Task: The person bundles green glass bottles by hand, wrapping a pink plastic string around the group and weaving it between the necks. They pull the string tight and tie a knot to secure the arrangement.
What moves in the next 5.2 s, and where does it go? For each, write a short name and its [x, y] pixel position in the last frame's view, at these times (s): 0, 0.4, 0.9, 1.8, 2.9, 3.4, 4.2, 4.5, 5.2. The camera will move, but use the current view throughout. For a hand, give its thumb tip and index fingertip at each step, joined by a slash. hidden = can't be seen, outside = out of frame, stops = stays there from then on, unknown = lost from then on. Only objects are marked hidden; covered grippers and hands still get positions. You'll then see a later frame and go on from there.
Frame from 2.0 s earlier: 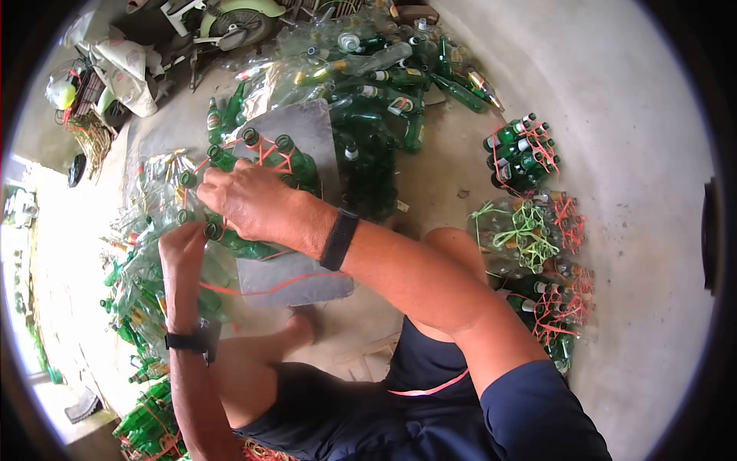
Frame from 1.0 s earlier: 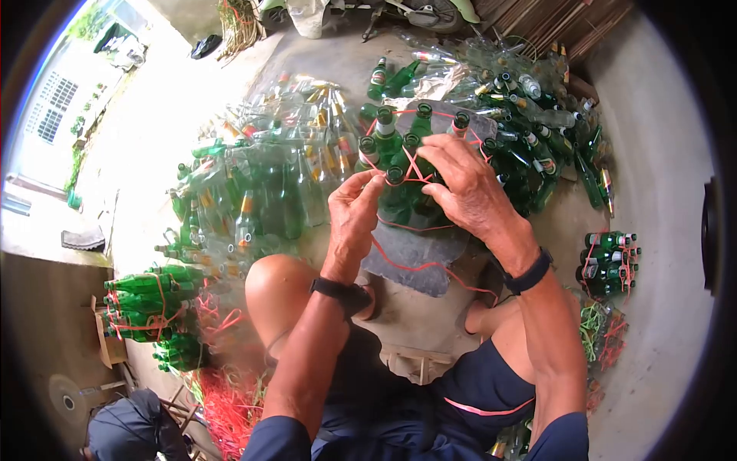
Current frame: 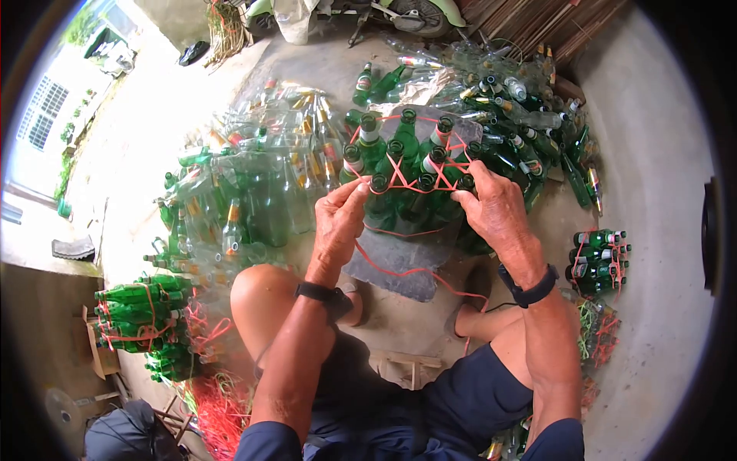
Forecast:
pink plastic string: [391, 186] [421, 209] [436, 214] [438, 216] [431, 220] [431, 217] [442, 208] stops
left hand: [364, 186]/[371, 181] [416, 219]/[417, 208] [442, 221]/[438, 202] [436, 225]/[437, 219] [423, 223]/[432, 244] [427, 225]/[434, 247] [438, 222]/[449, 233] stops
right hand: [459, 195]/[472, 177] [483, 161]/[486, 146] [472, 140]/[463, 118] [450, 192]/[441, 188] [456, 208]/[436, 221] [449, 205]/[448, 204] [459, 174]/[461, 174] [456, 154]/[462, 150] [426, 149]/[437, 146]

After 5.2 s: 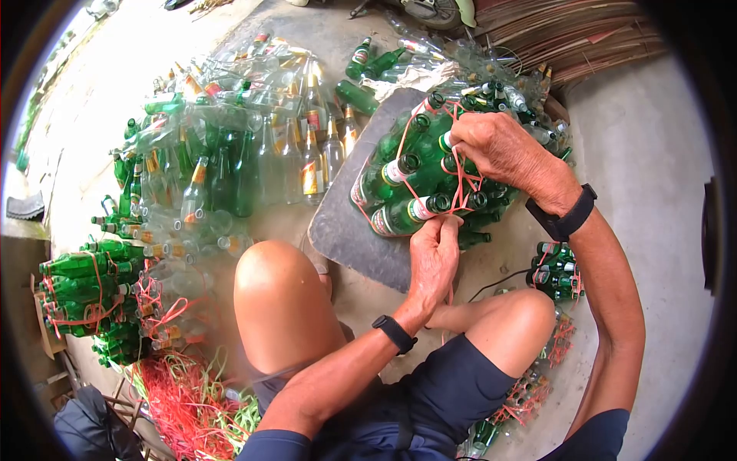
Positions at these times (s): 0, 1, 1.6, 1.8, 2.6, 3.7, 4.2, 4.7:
bundle of green glass bottles: [419, 168] [419, 168] [419, 168] [419, 168] [428, 165] [438, 164] stops
pink plastic string: [458, 203] [455, 205] [444, 209] [442, 211] [430, 215] [440, 196] [433, 194] [418, 198]
left hand: [451, 218]/[460, 225] [442, 222]/[450, 234] [431, 231]/[440, 241] [427, 229]/[435, 235] [420, 233]/[421, 234] [426, 172]/[420, 180] [408, 185]/[403, 186] [405, 197]/[403, 193]
right hand: [461, 142]/[472, 142] [449, 152]/[446, 155] [456, 151]/[455, 153] [456, 131]/[455, 127] [458, 201]/[459, 160] [447, 204]/[457, 165] [449, 203]/[457, 163] [453, 205]/[454, 156]

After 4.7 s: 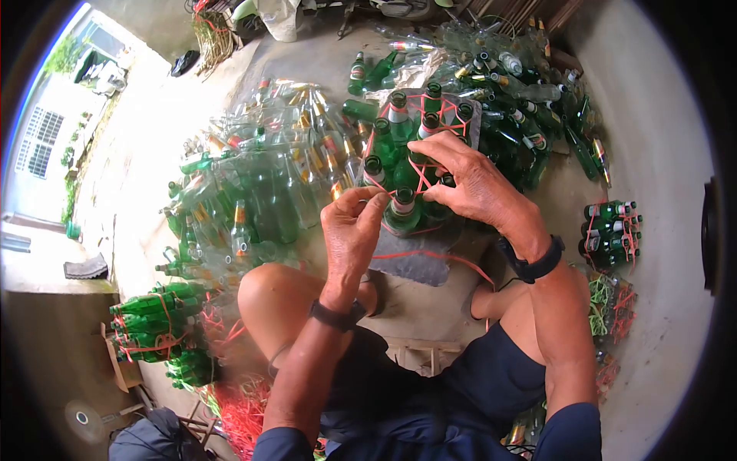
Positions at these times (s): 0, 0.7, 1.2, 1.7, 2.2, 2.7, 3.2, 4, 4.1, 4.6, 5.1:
pink plastic string: [397, 194] [393, 191] [391, 189] [393, 185] [396, 184] [406, 181] [405, 175] [406, 180] [404, 180] [394, 182] [391, 186]
left hand: [383, 195]/[384, 192] [383, 188]/[386, 193] [386, 184]/[386, 200] [387, 186]/[386, 199] [390, 184]/[393, 198] [395, 183]/[403, 192] [394, 181]/[405, 186] [387, 187]/[396, 194] [383, 186]/[391, 192] [372, 188]/[375, 189] [363, 176]/[360, 177]
right hand: [434, 191]/[415, 145] [425, 173]/[409, 160] [417, 182]/[386, 191] [420, 173]/[397, 182] [415, 172]/[412, 167] [431, 163]/[451, 154] [430, 139]/[437, 137] [437, 142]/[432, 147] [436, 143]/[430, 149] [434, 187]/[441, 168] [436, 189]/[444, 177]

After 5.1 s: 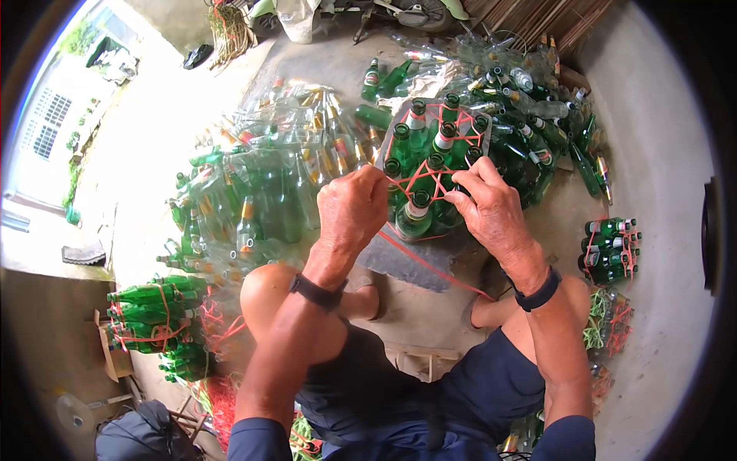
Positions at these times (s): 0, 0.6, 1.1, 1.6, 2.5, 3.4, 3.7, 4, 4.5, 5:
bundle of green glass bottles: [433, 167] [436, 166] [434, 165] [430, 165] [432, 165] [422, 171] [423, 171] [422, 172] [419, 177] [416, 179]
pink plastic string: [408, 190] [412, 180] [409, 179] [408, 181] [401, 181] [408, 191] [407, 191] [417, 199] [434, 209] [441, 210]
left hand: [381, 178]/[378, 179] [390, 160]/[382, 162] [401, 151]/[395, 151] [399, 155]/[397, 153] [383, 154]/[375, 173] [423, 198]/[428, 204] [422, 198]/[427, 202] [433, 203]/[436, 203] [446, 216]/[450, 206] [441, 216]/[445, 211]
right hand: [451, 195]/[459, 184] [454, 198]/[459, 182] [451, 197]/[460, 188] [454, 197]/[460, 186] [457, 202]/[465, 184] [484, 201]/[487, 195] [465, 199]/[480, 193] [479, 195]/[491, 188] [491, 187]/[496, 175] [483, 190]/[471, 180]

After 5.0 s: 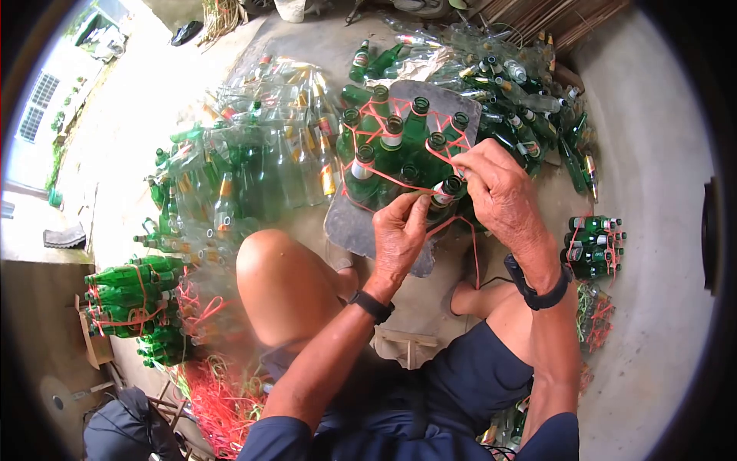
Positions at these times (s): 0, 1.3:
left hand: [426, 198]/[430, 193] [419, 195]/[419, 211]
right hand: [472, 172]/[461, 161] [442, 184]/[446, 180]

